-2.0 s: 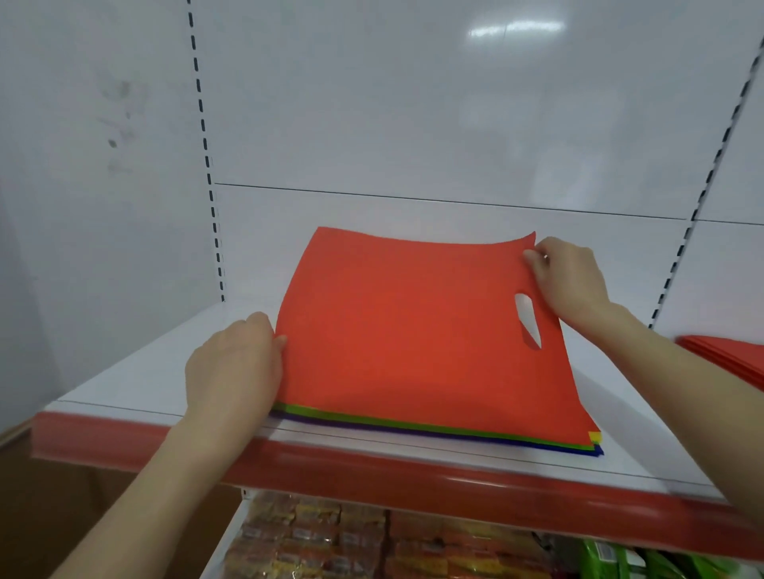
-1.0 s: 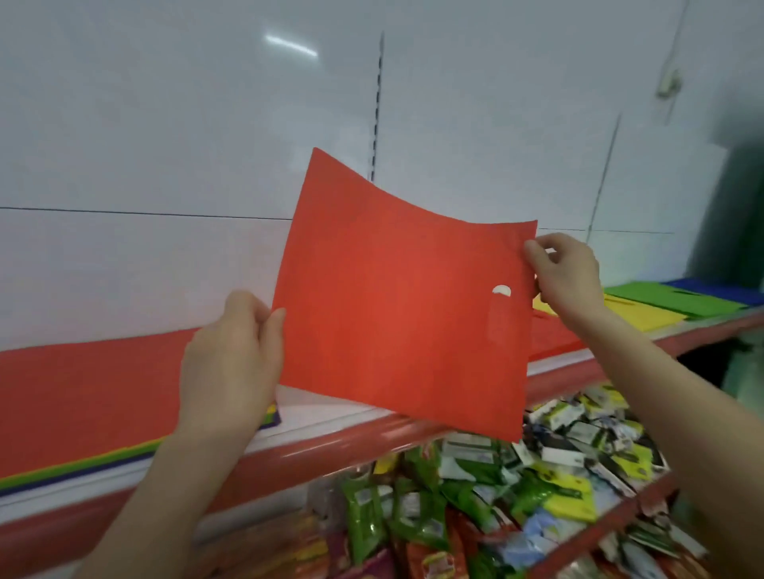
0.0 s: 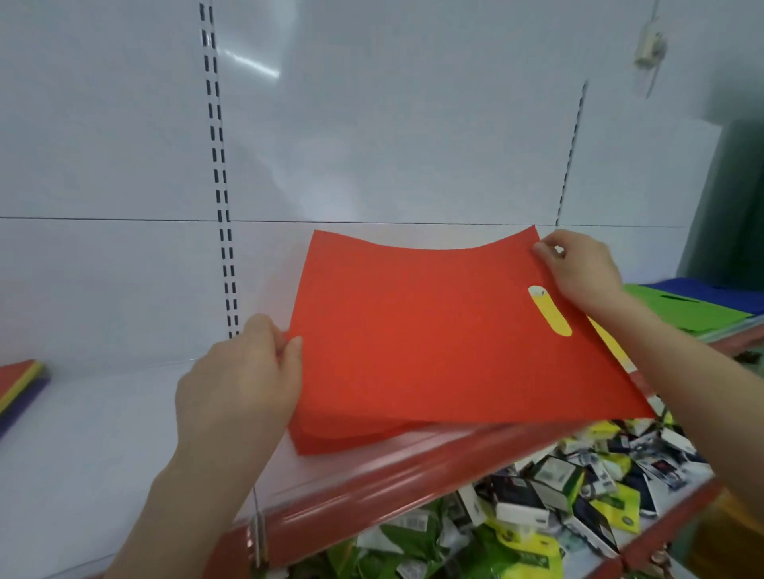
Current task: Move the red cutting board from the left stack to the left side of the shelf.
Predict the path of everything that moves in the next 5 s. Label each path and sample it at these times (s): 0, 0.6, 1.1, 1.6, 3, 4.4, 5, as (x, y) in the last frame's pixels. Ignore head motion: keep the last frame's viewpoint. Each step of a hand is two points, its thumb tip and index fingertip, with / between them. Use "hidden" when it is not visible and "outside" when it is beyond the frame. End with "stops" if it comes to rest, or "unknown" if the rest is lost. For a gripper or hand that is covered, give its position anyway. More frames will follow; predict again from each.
red flat sheet with handle slot: (439, 332) (385, 367) (377, 376) (356, 352) stops
red flat sheet with handle slot: (12, 378) (12, 378) (12, 378) (12, 378) (12, 378) outside outside
left hand: (297, 322)/(279, 340) (298, 369)/(275, 382) (301, 384)/(275, 397) (310, 361)/(289, 382) unknown
right hand: (538, 237)/(536, 245) (442, 275)/(446, 283) (436, 304)/(444, 304) (439, 262)/(438, 273) outside outside (86, 301)/(124, 309)

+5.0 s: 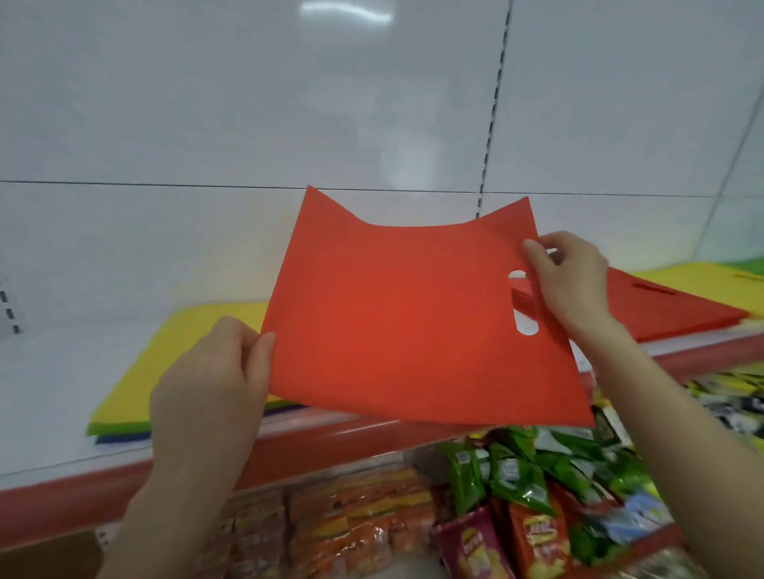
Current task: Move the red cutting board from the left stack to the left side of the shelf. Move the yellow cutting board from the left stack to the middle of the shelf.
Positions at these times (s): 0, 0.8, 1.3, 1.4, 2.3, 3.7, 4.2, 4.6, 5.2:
red flat sheet with handle slot: (418, 320) (707, 336) (655, 286) (644, 284) (579, 313) (533, 297) stops
left hand: (269, 338)/(248, 361) (617, 340)/(596, 353) (583, 302)/(578, 309) (579, 301)/(575, 307) (571, 311)/(551, 315) (522, 460)/(484, 495) (341, 462)/(307, 504) (215, 353)/(197, 348) (164, 362)/(111, 383)
right hand: (528, 237)/(525, 244) outside (754, 232)/(751, 237) (725, 230)/(722, 236) (623, 266)/(625, 266) (499, 349)/(501, 370) (367, 334)/(372, 352) (347, 272)/(356, 286) (358, 286)/(383, 299)

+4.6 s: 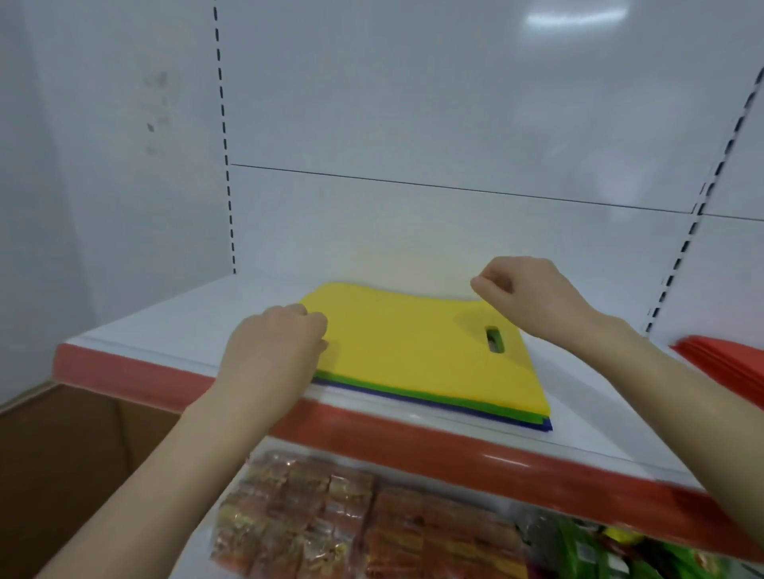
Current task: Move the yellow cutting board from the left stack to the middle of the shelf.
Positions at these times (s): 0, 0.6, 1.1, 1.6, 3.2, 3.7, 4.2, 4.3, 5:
yellow flat sheet with handle slot: (412, 346) (412, 346) (413, 343) (431, 312) outside outside outside outside outside
left hand: (331, 319)/(321, 311) (299, 317)/(262, 321) (311, 339)/(296, 323) (301, 312)/(276, 317) outside outside outside outside outside
right hand: (474, 275)/(482, 293) (491, 299)/(516, 319) (509, 308)/(528, 320) (563, 251)/(574, 259) unknown

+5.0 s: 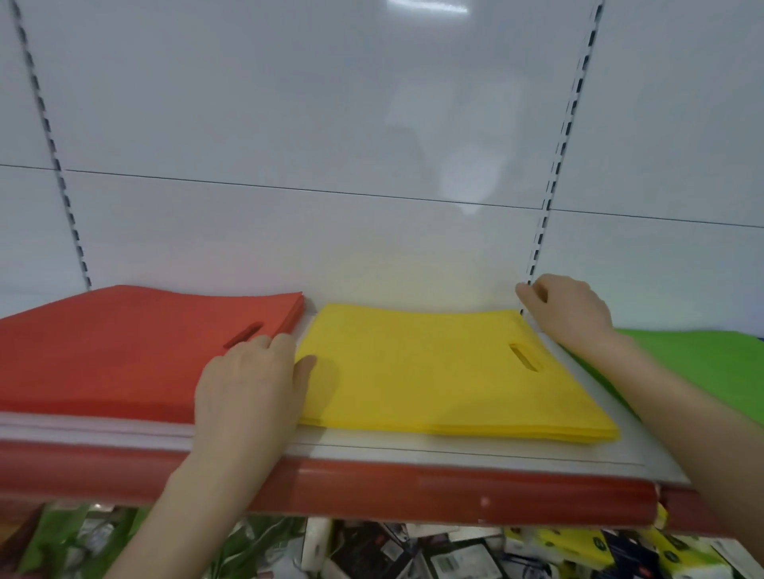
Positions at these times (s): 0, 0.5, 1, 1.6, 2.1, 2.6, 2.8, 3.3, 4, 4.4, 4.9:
left hand: (307, 370)/(282, 384) (72, 414)/(15, 450) outside outside outside outside outside outside outside outside outside
right hand: (521, 279)/(536, 307) (253, 262)/(277, 286) outside outside outside outside outside outside outside outside (29, 575)/outside

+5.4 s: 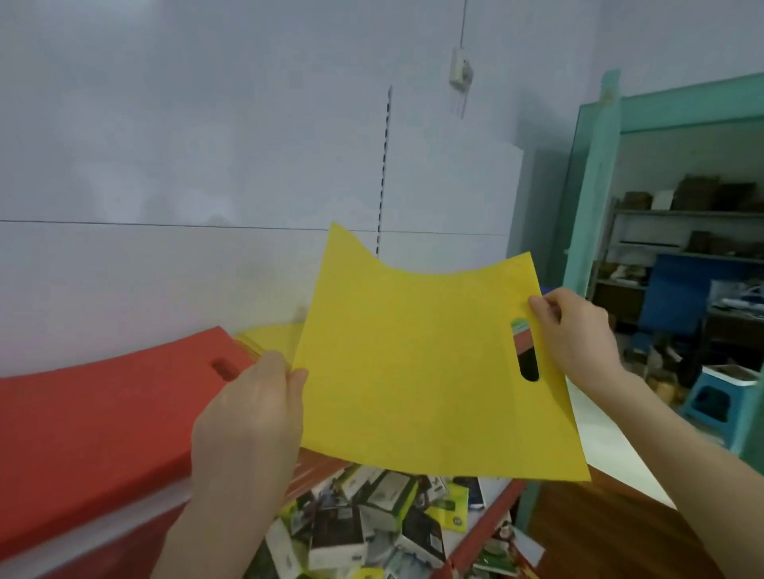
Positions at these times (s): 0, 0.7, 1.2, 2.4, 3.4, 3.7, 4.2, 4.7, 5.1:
yellow flat sheet with handle slot: (427, 370) (388, 296) (373, 342) stops
left hand: (300, 362)/(281, 392) (321, 317)/(297, 327) (300, 357)/(280, 368) (264, 471)/(235, 536) unknown
right hand: (534, 292)/(536, 306) (429, 239)/(429, 247) (389, 293)/(399, 303) (254, 355)/(263, 369) unknown

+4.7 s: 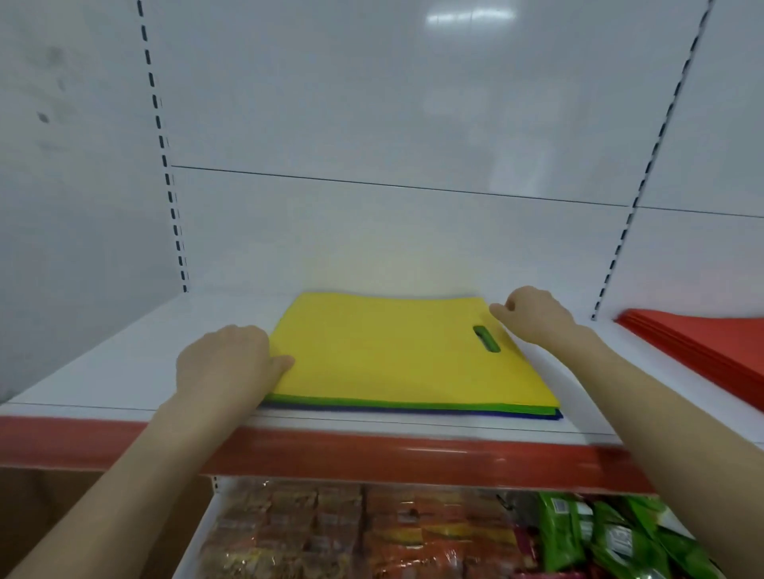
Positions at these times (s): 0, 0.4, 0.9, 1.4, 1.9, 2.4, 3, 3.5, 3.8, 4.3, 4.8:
yellow flat sheet with handle slot: (400, 349) (405, 349) (412, 313) (658, 361) outside outside outside outside outside outside outside
left hand: (289, 343)/(250, 355) (295, 337)/(268, 342) (272, 311)/(254, 327) (446, 367)/(423, 375) outside outside outside outside outside outside outside
right hand: (496, 303)/(520, 319) (491, 306)/(506, 322) (520, 256)/(528, 271) outside outside outside outside outside outside outside outside

